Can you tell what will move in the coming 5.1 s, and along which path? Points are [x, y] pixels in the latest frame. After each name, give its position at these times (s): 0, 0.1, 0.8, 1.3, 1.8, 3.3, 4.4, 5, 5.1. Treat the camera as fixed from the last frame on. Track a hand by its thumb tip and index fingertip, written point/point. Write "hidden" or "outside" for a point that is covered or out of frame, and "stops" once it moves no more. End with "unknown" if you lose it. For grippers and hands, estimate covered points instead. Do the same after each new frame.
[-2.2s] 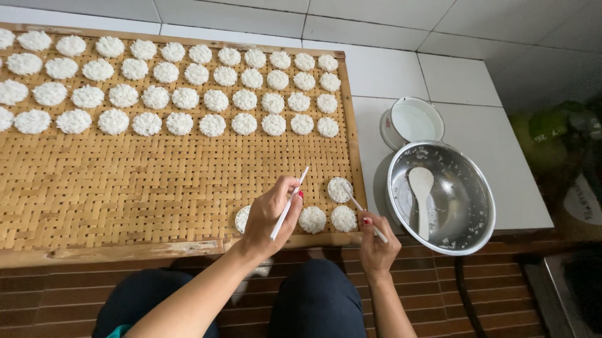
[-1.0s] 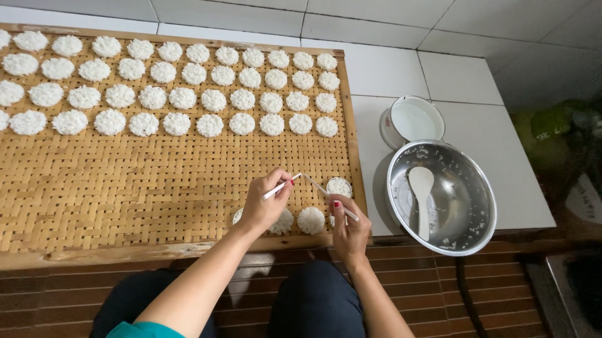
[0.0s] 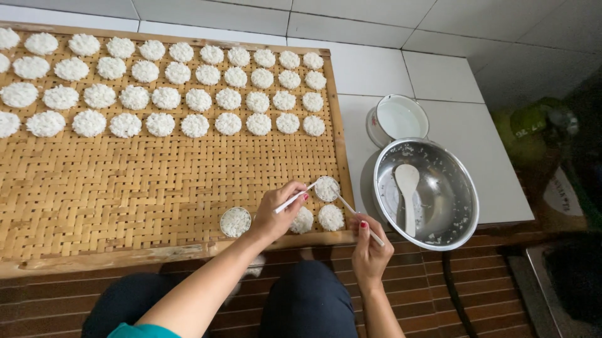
white chopstick: [295, 197] [294, 197] [270, 189] [259, 189] [252, 187] stops
white chopstick: [358, 219] [357, 219] [348, 214] [349, 213] [358, 222] [360, 217] [350, 210] [349, 206] [346, 206]
left hand: [305, 198]/[308, 192] [305, 196]/[308, 190] [285, 187]/[289, 184] [272, 185]/[277, 180] [263, 181]/[269, 176] [265, 180]/[270, 175] [271, 183]/[274, 177] [270, 180]/[271, 175] [267, 179]/[271, 174]
right hand: [362, 223]/[357, 214] [358, 223]/[353, 215] [352, 220]/[347, 213] [356, 216]/[346, 211] [367, 225]/[356, 219] [368, 222]/[358, 218] [353, 216]/[348, 210] [350, 209]/[342, 205] [350, 209]/[342, 205]

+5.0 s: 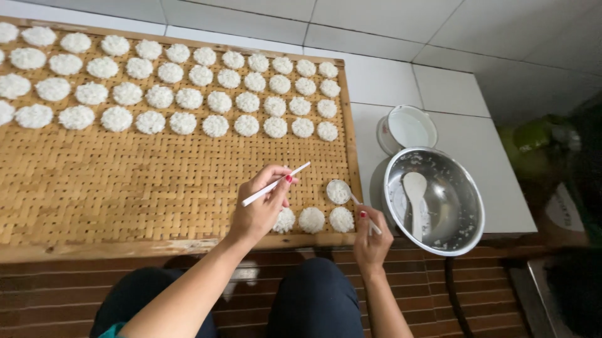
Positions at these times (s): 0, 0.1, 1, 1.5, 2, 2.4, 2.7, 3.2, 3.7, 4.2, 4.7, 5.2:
white chopstick: [277, 183] [275, 183] [279, 184] [278, 183] [276, 184] [275, 184] [275, 181] [274, 179] [243, 177] [171, 197] [184, 187] [188, 185]
white chopstick: [362, 209] [359, 209] [367, 218] [372, 222] [365, 222] [366, 221] [370, 217] [371, 214] [347, 219] [320, 221] [319, 224] [316, 227]
left hand: [292, 178]/[292, 174] [288, 178]/[292, 173] [290, 178]/[296, 176] [288, 177]/[294, 176] [286, 177]/[292, 176] [285, 177]/[291, 176] [286, 179]/[291, 176] [287, 177]/[289, 172] [252, 171]/[262, 166] [187, 188]/[177, 177] [196, 179]/[193, 169] [199, 177]/[195, 168]
right hand: [363, 212]/[355, 207] [363, 212]/[355, 208] [375, 221]/[363, 220] [379, 227]/[368, 222] [370, 225]/[359, 222] [374, 224]/[362, 221] [376, 227]/[373, 217] [374, 224]/[374, 216] [350, 217]/[341, 216] [321, 219]/[317, 219] [321, 222]/[316, 221] [316, 224]/[311, 225]

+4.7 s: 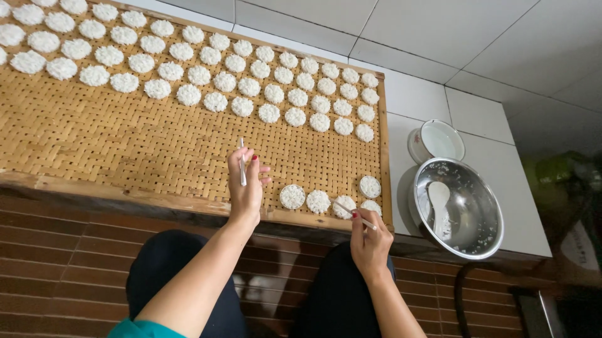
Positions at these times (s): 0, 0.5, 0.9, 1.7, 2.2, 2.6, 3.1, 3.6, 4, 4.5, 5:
right hand: [357, 212]/[352, 212] [353, 213]/[348, 214] [351, 214]/[347, 215] [351, 212]/[345, 212] [350, 214]/[344, 214] [355, 213]/[349, 214] [353, 210]/[348, 211] [356, 212]/[350, 215] [348, 218]/[342, 221] [348, 213]/[342, 215] [345, 213]/[338, 215]

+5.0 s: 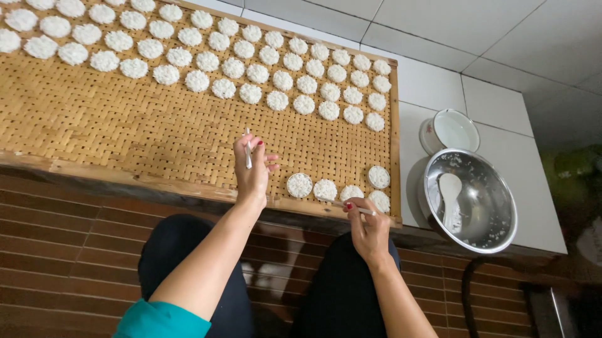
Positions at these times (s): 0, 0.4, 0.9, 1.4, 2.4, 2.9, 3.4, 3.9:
white chopstick: [248, 149] [248, 150] [248, 150] [251, 152] [266, 154] [267, 151] [268, 153] [279, 162]
white chopstick: [350, 207] [348, 193] [359, 191] [386, 194] [374, 193] [404, 191] [405, 194] [399, 193]
left hand: [260, 142]/[256, 136] [260, 143]/[255, 137] [262, 144]/[258, 138] [263, 146]/[260, 140] [278, 149]/[274, 142] [279, 147]/[275, 140] [278, 146]/[277, 141] [281, 152]/[292, 154]
right hand: [351, 203]/[345, 205] [354, 191]/[347, 192] [355, 187]/[348, 187] [385, 186]/[377, 188] [376, 188]/[369, 191] [409, 191]/[402, 191] [415, 193]/[406, 194] [412, 195]/[401, 195]

